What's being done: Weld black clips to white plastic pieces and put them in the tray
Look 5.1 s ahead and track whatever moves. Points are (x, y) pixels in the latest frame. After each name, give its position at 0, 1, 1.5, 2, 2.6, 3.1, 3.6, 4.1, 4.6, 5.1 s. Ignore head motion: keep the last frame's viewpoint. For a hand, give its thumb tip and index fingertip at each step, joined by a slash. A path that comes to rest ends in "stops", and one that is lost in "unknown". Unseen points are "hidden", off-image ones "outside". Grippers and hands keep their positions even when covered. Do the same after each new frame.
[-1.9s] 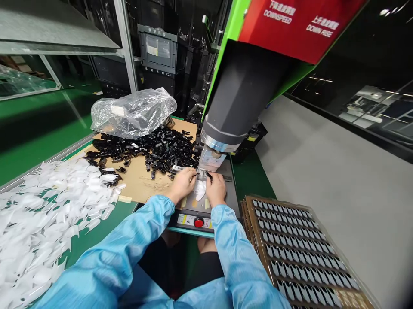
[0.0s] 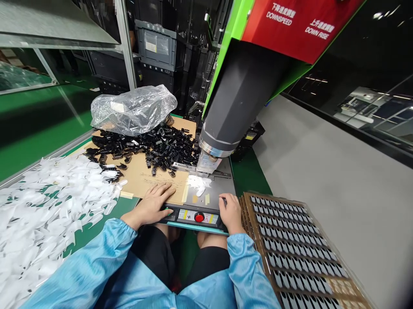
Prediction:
black plastic clip: (202, 170) (202, 170) (201, 168) (199, 200) (198, 214) (196, 216) (198, 218) (197, 218) (198, 223) (201, 231)
black plastic clip: (207, 170) (207, 170) (209, 170) (207, 200) (205, 217) (204, 217) (208, 219) (209, 220) (210, 227) (207, 237)
left hand: (169, 208)/(175, 190) (190, 189)/(191, 177) (205, 172)/(207, 168) (200, 206)/(198, 199) (200, 222)/(198, 214) (199, 221)/(196, 216) (196, 217)/(202, 212) (195, 217)/(200, 212) (196, 220)/(196, 216) (198, 227)/(198, 222)
right hand: (222, 199)/(219, 198) (215, 186)/(216, 182) (206, 170)/(208, 170) (205, 204)/(207, 196) (203, 221)/(205, 212) (203, 221)/(207, 213) (210, 221)/(210, 209) (210, 221)/(210, 212) (207, 229)/(211, 220) (197, 237)/(203, 226)

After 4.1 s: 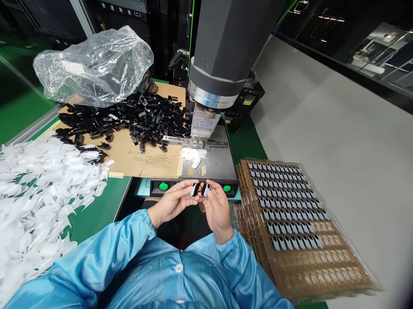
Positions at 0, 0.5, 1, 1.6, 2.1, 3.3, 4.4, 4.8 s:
black plastic clip: (195, 189) (196, 193) (199, 201) (301, 235) hidden hidden hidden hidden
black plastic clip: (206, 189) (209, 196) (206, 204) (306, 240) hidden hidden hidden hidden
white plastic piece: hidden hidden hidden hidden hidden hidden (192, 159) (186, 151)
left hand: (192, 188)/(197, 182) (194, 190)/(194, 187) (196, 197)/(197, 192) (196, 204)/(196, 200) (192, 203)/(192, 200) (205, 201)/(203, 201) (192, 164)/(192, 165) (184, 155)/(186, 156)
right hand: (209, 190)/(208, 182) (206, 197)/(209, 189) (196, 206)/(202, 195) (297, 234)/(299, 228) (321, 236)/(325, 234) (302, 199)/(303, 192) (205, 161)/(205, 159) (211, 165)/(210, 163)

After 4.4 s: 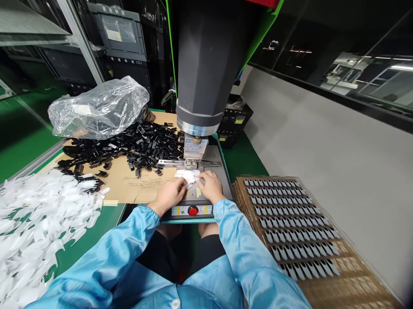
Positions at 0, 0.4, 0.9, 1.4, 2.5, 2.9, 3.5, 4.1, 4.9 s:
black plastic clip: hidden hidden hidden hidden (140, 174) (145, 180) (149, 180) (163, 170) (189, 163)
black plastic clip: hidden hidden hidden hidden hidden (155, 169) (198, 164) stops
white plastic piece: (185, 180) (178, 173) (189, 164) hidden hidden hidden hidden hidden hidden
white plastic piece: (197, 179) (202, 184) (201, 165) hidden hidden hidden hidden hidden hidden
left hand: (185, 186)/(185, 187) (176, 177)/(178, 179) (187, 167)/(190, 166) (191, 170)/(191, 161) (139, 173)/(140, 172) (142, 175)/(141, 173) (148, 181)/(153, 179) (164, 173)/(165, 170) (182, 175)/(180, 164)
right hand: (198, 181)/(198, 179) (204, 185)/(203, 183) (204, 168)/(200, 166) (198, 170)/(193, 160) (161, 172)/(160, 170) (158, 172)/(158, 167) (197, 167)/(197, 163) (198, 167)/(195, 161) (208, 179)/(208, 166)

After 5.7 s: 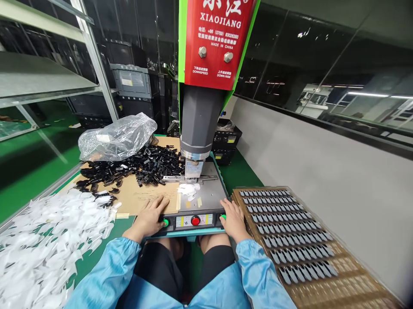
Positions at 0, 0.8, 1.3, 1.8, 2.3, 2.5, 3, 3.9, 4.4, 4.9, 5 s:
black plastic clip: (189, 177) (189, 177) (189, 175) (193, 202) (194, 211) (193, 212) (192, 213) (207, 241) (340, 269) (339, 274) (337, 272)
black plastic clip: (195, 177) (195, 177) (197, 175) (199, 200) (200, 209) (199, 209) (202, 210) (214, 246) hidden hidden hidden
white plastic piece: hidden hidden hidden (195, 203) (196, 212) (195, 212) (191, 216) (209, 241) hidden hidden hidden
white plastic piece: hidden hidden hidden (197, 203) (198, 212) (198, 212) (202, 216) hidden hidden hidden hidden
left hand: (163, 222)/(167, 200) (188, 182)/(183, 170) (195, 177)/(192, 171) (195, 208)/(193, 202) (196, 216)/(194, 210) (195, 215)/(193, 211) (191, 212)/(195, 209) (202, 244)/(201, 242) (203, 256)/(201, 253) (200, 263)/(195, 262) (200, 264)/(195, 262)
right hand: (225, 218)/(220, 202) (197, 183)/(200, 172) (195, 177)/(196, 173) (197, 205)/(198, 199) (198, 214)/(200, 207) (199, 213)/(201, 207) (204, 212)/(202, 206) (209, 245)/(209, 234) (336, 271)/(339, 267) (336, 276)/(340, 273) (335, 276)/(338, 273)

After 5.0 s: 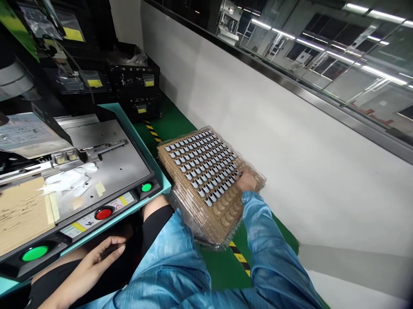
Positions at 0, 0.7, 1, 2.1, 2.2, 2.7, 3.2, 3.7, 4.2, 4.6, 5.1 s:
white plastic piece: hidden hidden hidden hidden hidden (61, 175) (42, 168) (65, 153) (62, 152) stops
white plastic piece: hidden hidden hidden (80, 176) (80, 177) (81, 175) (90, 174) (80, 152) (78, 150) stops
left hand: (124, 247)/(125, 242) (125, 249)/(126, 243) (120, 243)/(124, 235) (49, 184)/(62, 177) (43, 186)/(56, 179) (63, 182)/(66, 180) (37, 179)/(45, 167) (60, 158)/(70, 156) (65, 166)/(67, 154) outside outside
right hand: (239, 176)/(240, 173) (243, 174)/(243, 169) (234, 163)/(232, 158) (95, 183)/(70, 186) (94, 184)/(70, 189) (83, 185)/(76, 185) (95, 178)/(88, 179) (81, 150)/(73, 150) (80, 161)/(63, 147) (84, 168)/(73, 159) (33, 193)/(21, 183)

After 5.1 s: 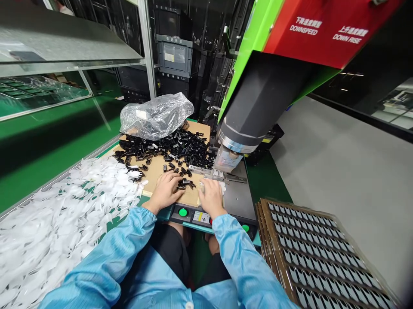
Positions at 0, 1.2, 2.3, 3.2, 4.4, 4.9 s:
black plastic clip: (181, 185) (186, 195) (217, 176) (218, 174) hidden (217, 174)
black plastic clip: (191, 185) (244, 202) (220, 178) (223, 175) hidden (226, 177)
left hand: (182, 190)/(183, 179) (185, 197)/(185, 196) (216, 180)/(216, 175) (183, 214)/(195, 199) (190, 183)/(188, 177) (214, 176)/(212, 162)
right hand: (200, 189)/(200, 181) (248, 209)/(246, 200) (220, 180)/(221, 174) (249, 229)/(248, 214) (229, 186)/(232, 177) (221, 178)/(227, 174)

